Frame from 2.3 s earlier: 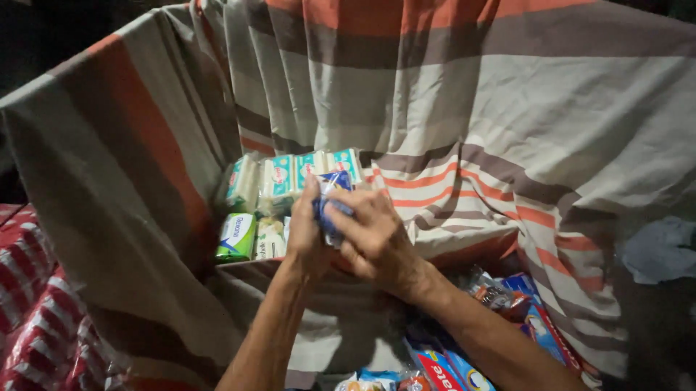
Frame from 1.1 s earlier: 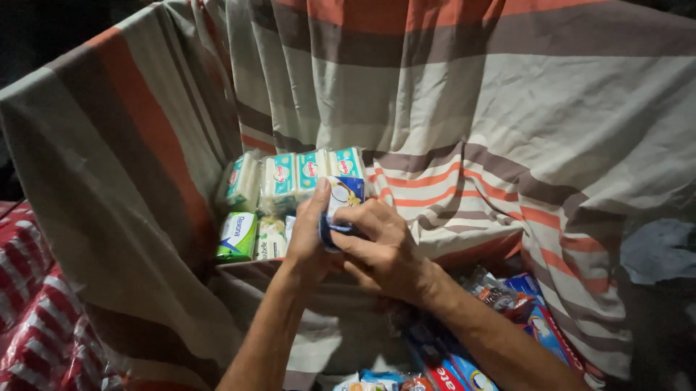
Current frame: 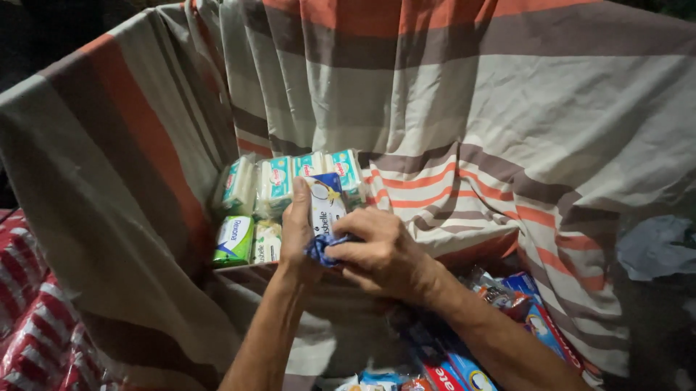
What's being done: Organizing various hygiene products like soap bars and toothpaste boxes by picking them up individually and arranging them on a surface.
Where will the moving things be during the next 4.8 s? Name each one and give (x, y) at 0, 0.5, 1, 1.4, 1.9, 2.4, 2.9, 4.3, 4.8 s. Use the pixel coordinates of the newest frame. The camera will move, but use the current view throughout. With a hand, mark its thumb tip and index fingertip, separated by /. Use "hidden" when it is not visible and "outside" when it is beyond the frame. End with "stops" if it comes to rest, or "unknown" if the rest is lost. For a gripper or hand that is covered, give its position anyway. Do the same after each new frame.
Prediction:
white and blue wrapped soap bar: (326, 211) (335, 219) (342, 222) (339, 221) (339, 207) (339, 212) (340, 217) (339, 211) (323, 208)
small blue cloth: (322, 249) (347, 205) (355, 196) (356, 195) (334, 230) (332, 225) (347, 222) (329, 232) (316, 253)
left hand: (301, 179)/(335, 199) (305, 173)/(352, 185) (317, 173)/(357, 201) (321, 178)/(354, 205) (328, 186)/(343, 192) (330, 189)/(343, 186) (345, 190)/(346, 191) (316, 186)/(342, 169) (292, 188)/(331, 186)
right hand: (336, 260)/(329, 255) (355, 222)/(338, 211) (365, 213)/(350, 194) (366, 213)/(347, 192) (343, 247)/(327, 231) (348, 247)/(332, 228) (352, 241)/(333, 221) (333, 249)/(324, 238) (318, 263)/(317, 255)

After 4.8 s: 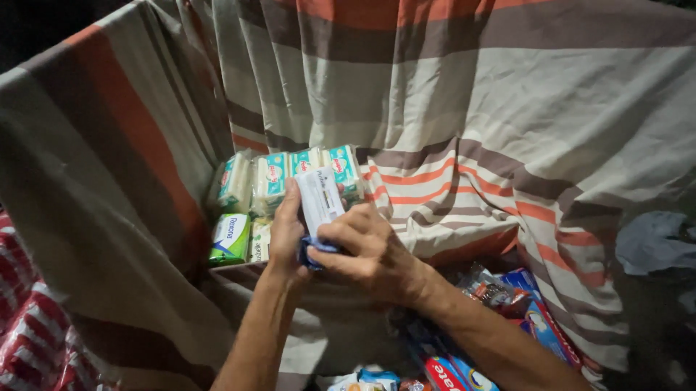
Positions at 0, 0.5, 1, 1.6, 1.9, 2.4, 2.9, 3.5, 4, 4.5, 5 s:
white and blue wrapped soap bar: (321, 204) (313, 205) (323, 204) (353, 216) (356, 214) (355, 217) (355, 218) (351, 220) (353, 222) (341, 221) (344, 226)
small blue cloth: (314, 251) (324, 243) (333, 215) (360, 188) (368, 190) (366, 194) (366, 193) (362, 197) (364, 197) (357, 195) (356, 192)
left hand: (289, 184)/(329, 182) (282, 183)/(321, 180) (296, 177)/(330, 180) (362, 202)/(366, 185) (368, 209)/(368, 185) (370, 212)/(370, 188) (370, 211)/(371, 187) (369, 211)/(371, 186) (371, 211)/(371, 187) (336, 185)/(353, 188) (336, 185)/(355, 194)
right hand: (317, 260)/(316, 253) (323, 250)/(333, 253) (341, 236)/(328, 226) (372, 192)/(363, 185) (379, 194)/(365, 190) (379, 197)/(364, 193) (379, 196)/(363, 192) (374, 201)/(360, 196) (378, 203)/(360, 194) (372, 209)/(354, 196) (362, 214)/(344, 204)

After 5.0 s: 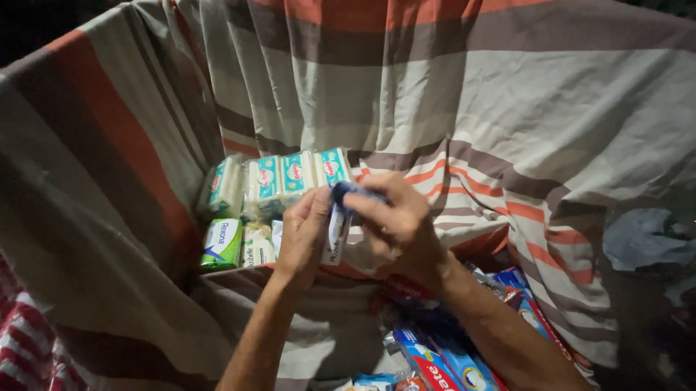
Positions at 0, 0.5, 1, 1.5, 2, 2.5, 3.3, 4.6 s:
small blue cloth: (347, 194) (366, 183) (354, 189) (353, 188) (350, 189) (360, 176) (357, 183) (329, 197)
left hand: (328, 188)/(347, 197) (338, 190)/(345, 193) (338, 201)/(347, 193) (327, 195)/(344, 192) (313, 184)/(345, 186) (327, 194)/(351, 194) (330, 194)/(348, 197) (318, 190)/(333, 186)
right hand: (353, 216)/(335, 207) (364, 210)/(353, 194) (364, 207)/(349, 190) (360, 206)/(346, 195) (357, 203)/(345, 193) (368, 185)/(354, 181) (369, 190)/(350, 180) (340, 213)/(323, 206)

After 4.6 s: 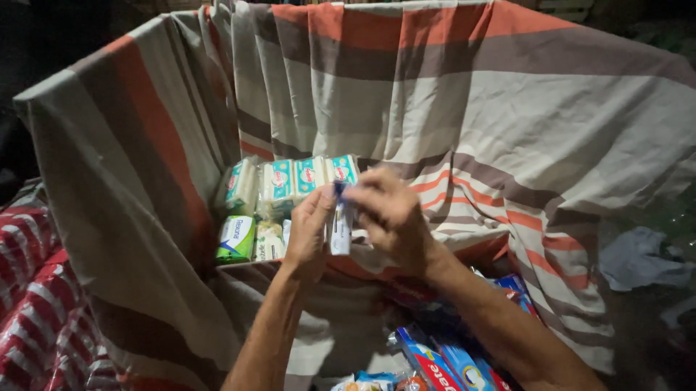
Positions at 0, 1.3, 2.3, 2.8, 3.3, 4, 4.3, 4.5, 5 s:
white and blue wrapped soap bar: (340, 222) (340, 219) (339, 216) (344, 222) (347, 225) (345, 220) (340, 217) (336, 220) (320, 211)
small blue cloth: (345, 194) (336, 222) (331, 246) (347, 185) (346, 183) (372, 179) (343, 244) (353, 216) (345, 242)
left hand: (333, 190)/(346, 186) (314, 172)/(358, 196) (328, 180)/(344, 197) (349, 195)/(355, 187) (357, 202)/(360, 186) (350, 199)/(356, 184) (340, 194)/(350, 186) (337, 191)/(346, 186) (282, 184)/(326, 185)
right hand: (354, 210)/(340, 202) (338, 227)/(330, 220) (337, 255)/(329, 248) (364, 185)/(344, 180) (358, 183)/(342, 185) (381, 186)/(371, 176) (343, 251)/(344, 244) (358, 224)/(347, 222) (342, 258)/(340, 249)

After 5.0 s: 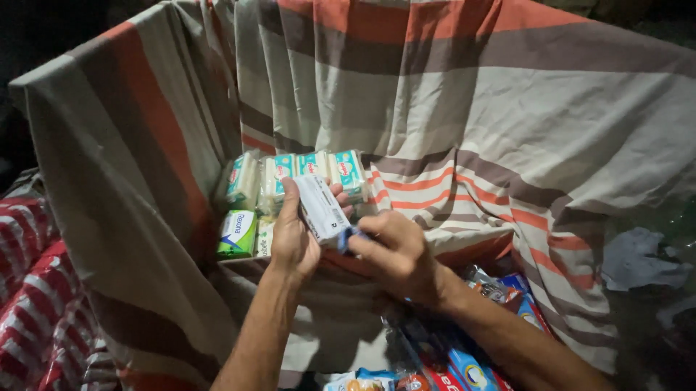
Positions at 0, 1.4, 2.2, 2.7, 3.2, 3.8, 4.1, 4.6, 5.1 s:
white and blue wrapped soap bar: (322, 207) (318, 208) (325, 212) (322, 214) (328, 208) (345, 220) (346, 216) (342, 214) (344, 220)
small blue cloth: (348, 239) (349, 216) (342, 171) (336, 188) (331, 225) (349, 180) (359, 164) (370, 185) (361, 187)
left hand: (284, 179)/(329, 181) (282, 180)/(330, 174) (290, 174)/(339, 170) (299, 177)/(340, 180) (310, 179)/(340, 185) (351, 198)/(356, 178) (351, 205)/(350, 180) (371, 217)/(344, 184) (331, 190)/(342, 200)
right hand: (344, 256)/(342, 246) (350, 226)/(342, 217) (350, 193)/(340, 187) (341, 203)/(328, 194) (332, 236)/(326, 226) (358, 182)/(341, 188) (374, 164)/(355, 169) (387, 190)/(361, 190) (373, 198)/(353, 189)

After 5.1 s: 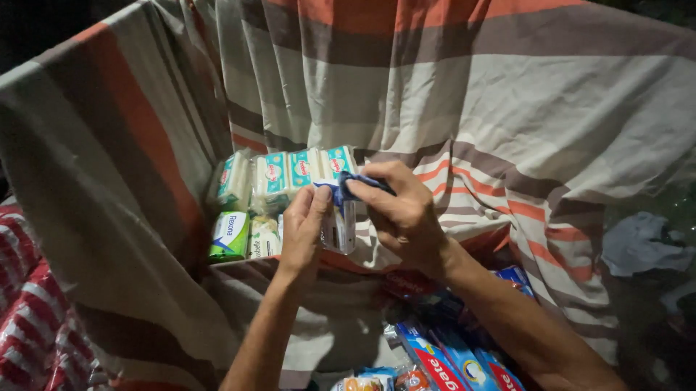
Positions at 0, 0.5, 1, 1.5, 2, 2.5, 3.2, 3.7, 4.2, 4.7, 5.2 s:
white and blue wrapped soap bar: (338, 218) (337, 219) (339, 216) (343, 213) (342, 215) (342, 214) (327, 208) (326, 206) (312, 210) stops
small blue cloth: (352, 186) (337, 197) (356, 182) (372, 166) (366, 174) (356, 177) (325, 217) (316, 232) (304, 258) (295, 262) (321, 240)
left hand: (324, 188)/(336, 198) (322, 185)/(334, 194) (339, 193)/(338, 183) (357, 210)/(340, 185) (357, 213)/(341, 187) (357, 210)/(341, 188) (305, 182)/(338, 183) (312, 182)/(328, 186) (282, 183)/(325, 185) stops
right hand: (365, 196)/(344, 188) (340, 209)/(331, 204) (365, 188)/(351, 184) (386, 177)/(365, 173) (381, 175)/(360, 174) (372, 177)/(349, 174) (344, 223)/(323, 219) (325, 239)/(316, 234) (314, 265)/(307, 254) (299, 264)/(297, 257) (318, 250)/(313, 243)

